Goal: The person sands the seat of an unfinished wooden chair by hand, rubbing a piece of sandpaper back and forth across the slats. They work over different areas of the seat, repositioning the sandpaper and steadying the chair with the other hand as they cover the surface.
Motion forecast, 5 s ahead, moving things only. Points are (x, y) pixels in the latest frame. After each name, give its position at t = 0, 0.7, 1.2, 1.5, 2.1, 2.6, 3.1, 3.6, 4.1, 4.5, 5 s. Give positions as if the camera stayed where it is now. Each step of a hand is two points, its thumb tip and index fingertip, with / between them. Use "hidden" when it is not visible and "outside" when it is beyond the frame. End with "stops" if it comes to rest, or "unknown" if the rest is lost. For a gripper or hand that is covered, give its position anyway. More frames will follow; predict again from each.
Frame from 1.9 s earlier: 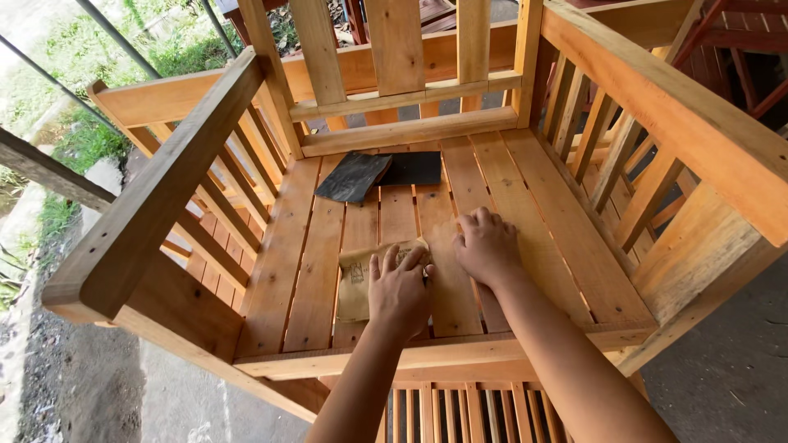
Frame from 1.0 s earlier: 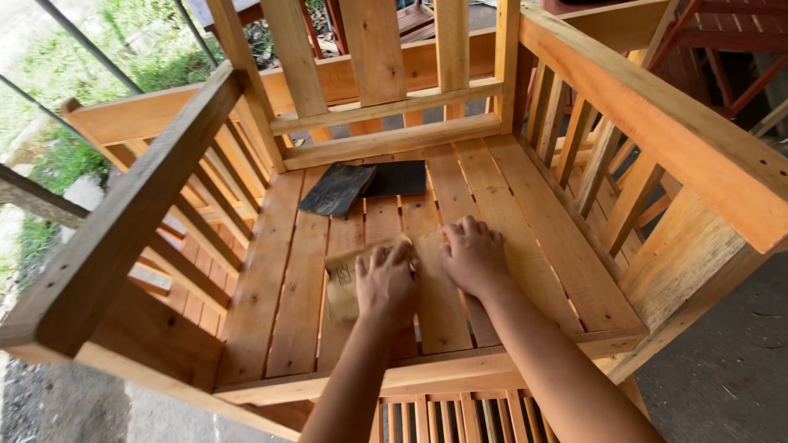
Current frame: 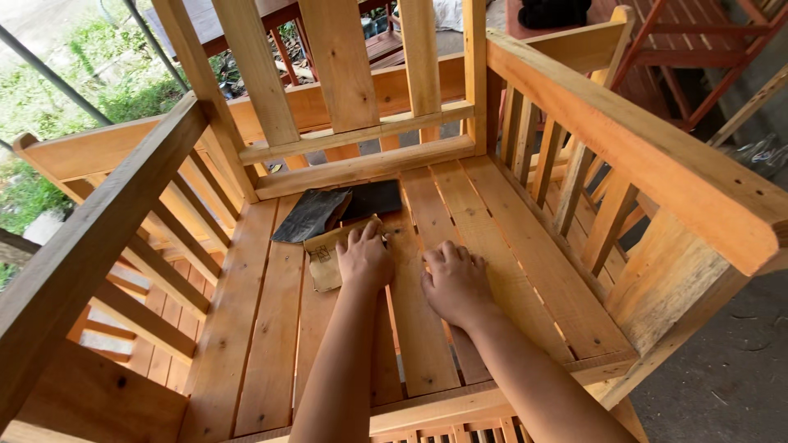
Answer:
tan-backed sandpaper sheet: (342, 253) (344, 290) (347, 327) (347, 353) (348, 371) (348, 314) (389, 325) (393, 353) (386, 309) (389, 354) (372, 263)
left hand: (388, 236)/(380, 231) (392, 271)/(387, 265) (402, 316)/(394, 297) (401, 347)/(395, 328) (406, 354)/(401, 329) (400, 297)/(390, 275) (445, 307)/(436, 284) (448, 345)/(433, 311) (432, 303)/(430, 289) (441, 348)/(438, 331) (420, 260)/(409, 242)
right hand: (424, 275)/(428, 256) (423, 272)/(425, 254) (422, 260)/(424, 251) (418, 254)/(420, 236) (431, 290)/(429, 266) (446, 272)/(452, 257) (455, 264)/(457, 258) (452, 266)/(454, 262) (450, 267)/(453, 259) (446, 271)/(451, 264) (434, 258)/(435, 248)

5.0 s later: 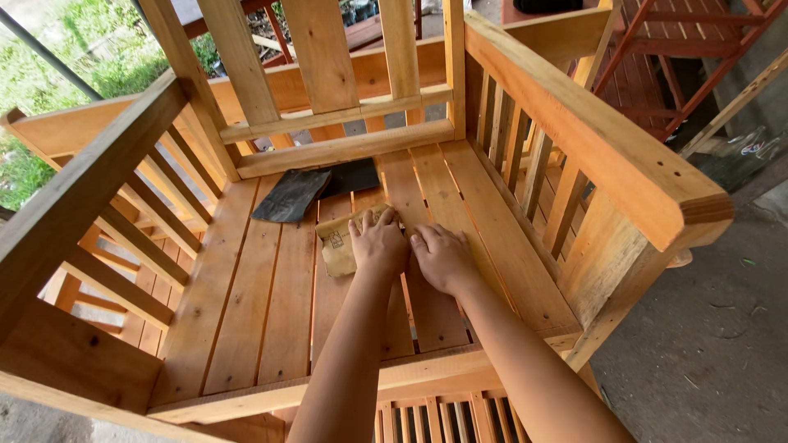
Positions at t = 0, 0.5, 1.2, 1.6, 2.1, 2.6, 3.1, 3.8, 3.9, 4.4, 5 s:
tan-backed sandpaper sheet: (357, 241) (358, 264) (351, 203) (358, 250) (354, 218) (352, 208) (358, 251) (356, 229) (359, 233) (364, 275) (373, 243)
left hand: (404, 239)/(395, 221) (403, 258)/(400, 242) (394, 188)/(386, 171) (405, 246)/(399, 226) (396, 204)/(386, 180) (401, 194)/(387, 179) (399, 243)/(395, 210) (406, 217)/(396, 194) (410, 225)/(399, 201) (421, 281)/(425, 257) (319, 284)/(303, 263)
right hand: (417, 238)/(419, 228) (413, 223)/(420, 207) (404, 189)/(415, 183) (407, 181)/(414, 180) (405, 183)/(413, 180) (403, 181)/(413, 177) (405, 179)/(416, 173) (403, 198)/(412, 182) (404, 204)/(412, 185) (411, 249)/(405, 229) (389, 261)/(393, 251)

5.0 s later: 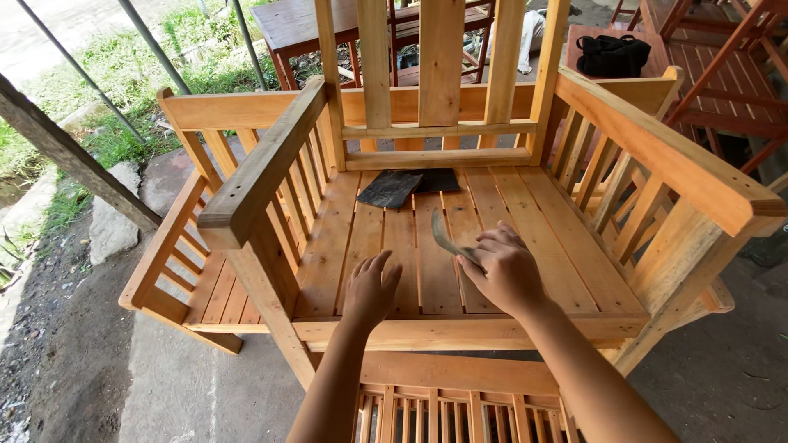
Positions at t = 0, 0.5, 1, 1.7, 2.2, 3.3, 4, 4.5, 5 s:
tan-backed sandpaper sheet: (453, 244) (456, 251) (475, 298) (483, 306) (471, 262) (479, 331) (480, 319) (467, 309) (521, 319)
left hand: (402, 271)/(388, 252) (403, 277)/(385, 254) (406, 268)/(391, 246) (405, 267)/(391, 247) (403, 268)/(391, 246) (399, 287)/(390, 267) (392, 286)/(385, 273) (394, 284)/(388, 273) (381, 292)/(374, 270)
right hand: (465, 261)/(468, 254) (417, 258)/(419, 236) (427, 306)/(429, 275) (430, 317)/(435, 282) (418, 259)/(429, 234) (417, 338)/(425, 298) (446, 331)/(436, 295) (436, 326)/(427, 294) (484, 327)/(477, 293)

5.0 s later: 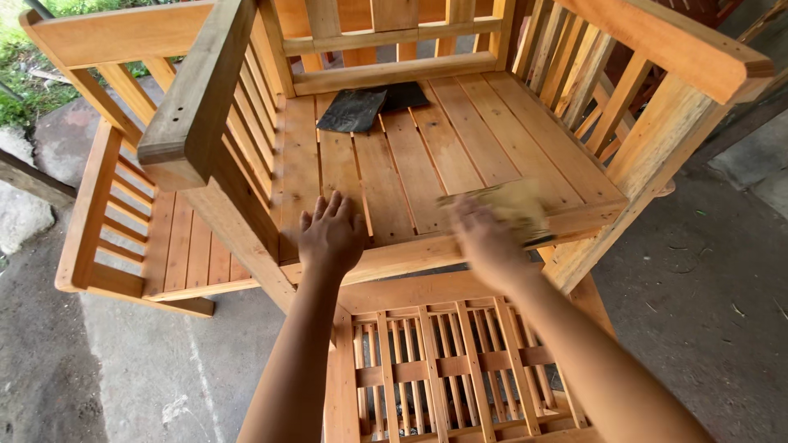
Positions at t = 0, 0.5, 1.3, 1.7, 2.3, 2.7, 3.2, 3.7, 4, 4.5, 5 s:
tan-backed sandpaper sheet: (497, 218) (501, 218) (431, 227) (534, 211) (537, 202) (392, 224) (432, 225) (416, 232) (421, 224) (461, 226) (437, 222)
left hand: (357, 215)/(345, 194) (350, 216)/(335, 192) (354, 215)/(338, 191) (353, 216)/(339, 192) (330, 223)/(319, 204) (332, 225)/(320, 203) (350, 224)/(338, 202) (357, 224)/(346, 202) (357, 219)/(344, 194) stops
right hand: (463, 232)/(453, 201) (465, 221)/(458, 203) (389, 243)/(388, 206) (523, 232)/(497, 189) (504, 216)/(496, 170) (361, 239)/(350, 207) (393, 222)/(394, 194) (381, 246)/(375, 215) (390, 238)/(382, 210) (441, 231)/(426, 203) (405, 235)/(392, 204)

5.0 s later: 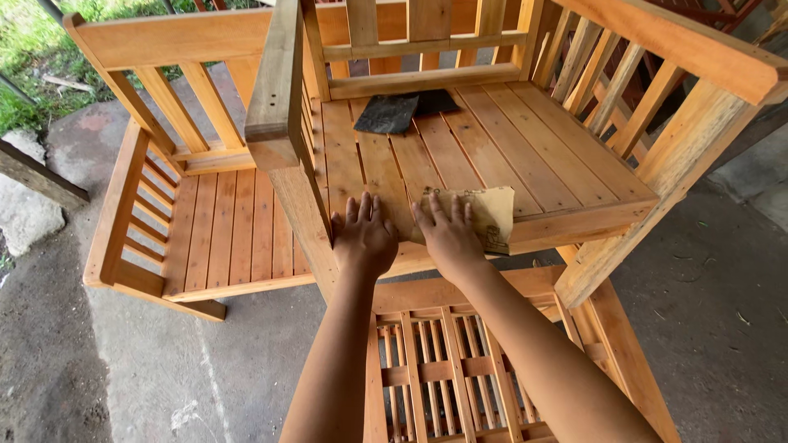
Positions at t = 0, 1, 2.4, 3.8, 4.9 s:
tan-backed sandpaper sheet: (467, 223) (463, 223) (534, 204) (435, 172) (442, 199)
left hand: (386, 221)/(374, 196) (386, 220)/(374, 195) (382, 223)/(371, 197) (381, 194)/(368, 178) (379, 196)/(363, 179)
right hand: (435, 235)/(422, 205) (434, 235)/(428, 206) (483, 195)/(488, 171) (386, 172)/(391, 152) (392, 201)/(398, 177)

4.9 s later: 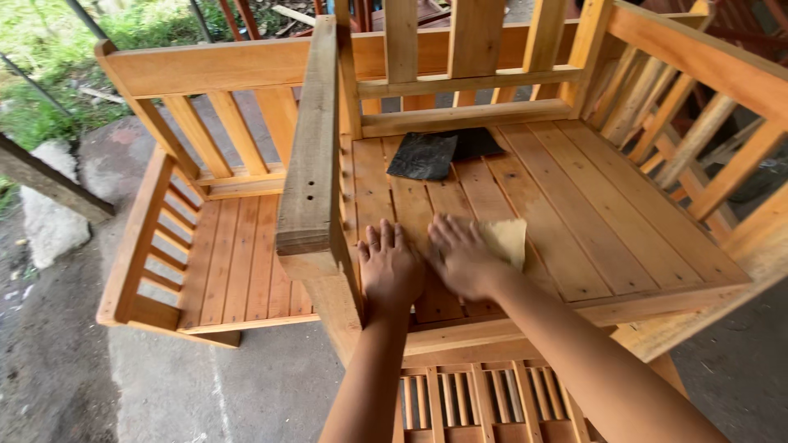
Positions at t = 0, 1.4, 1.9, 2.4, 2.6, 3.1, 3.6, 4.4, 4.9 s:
tan-backed sandpaper sheet: (481, 249) (470, 212) (477, 230) (501, 277) (484, 242) (521, 268) (488, 195) (489, 184) (525, 241)
left hand: (411, 242)/(393, 221) (413, 241)/(396, 221) (417, 238)/(400, 216) (416, 241)/(401, 217) (418, 243)/(401, 219) (420, 242)/(400, 218) (428, 236)/(401, 213) (429, 229)/(409, 208) (437, 232)/(417, 210)
right hand: (425, 250)/(431, 220) (417, 211)/(424, 185) (426, 232)/(425, 203) (451, 299)/(449, 258) (431, 245)/(433, 215) (465, 277)/(466, 241) (433, 192)/(442, 171) (437, 185)/(444, 162) (470, 247)/(470, 215)

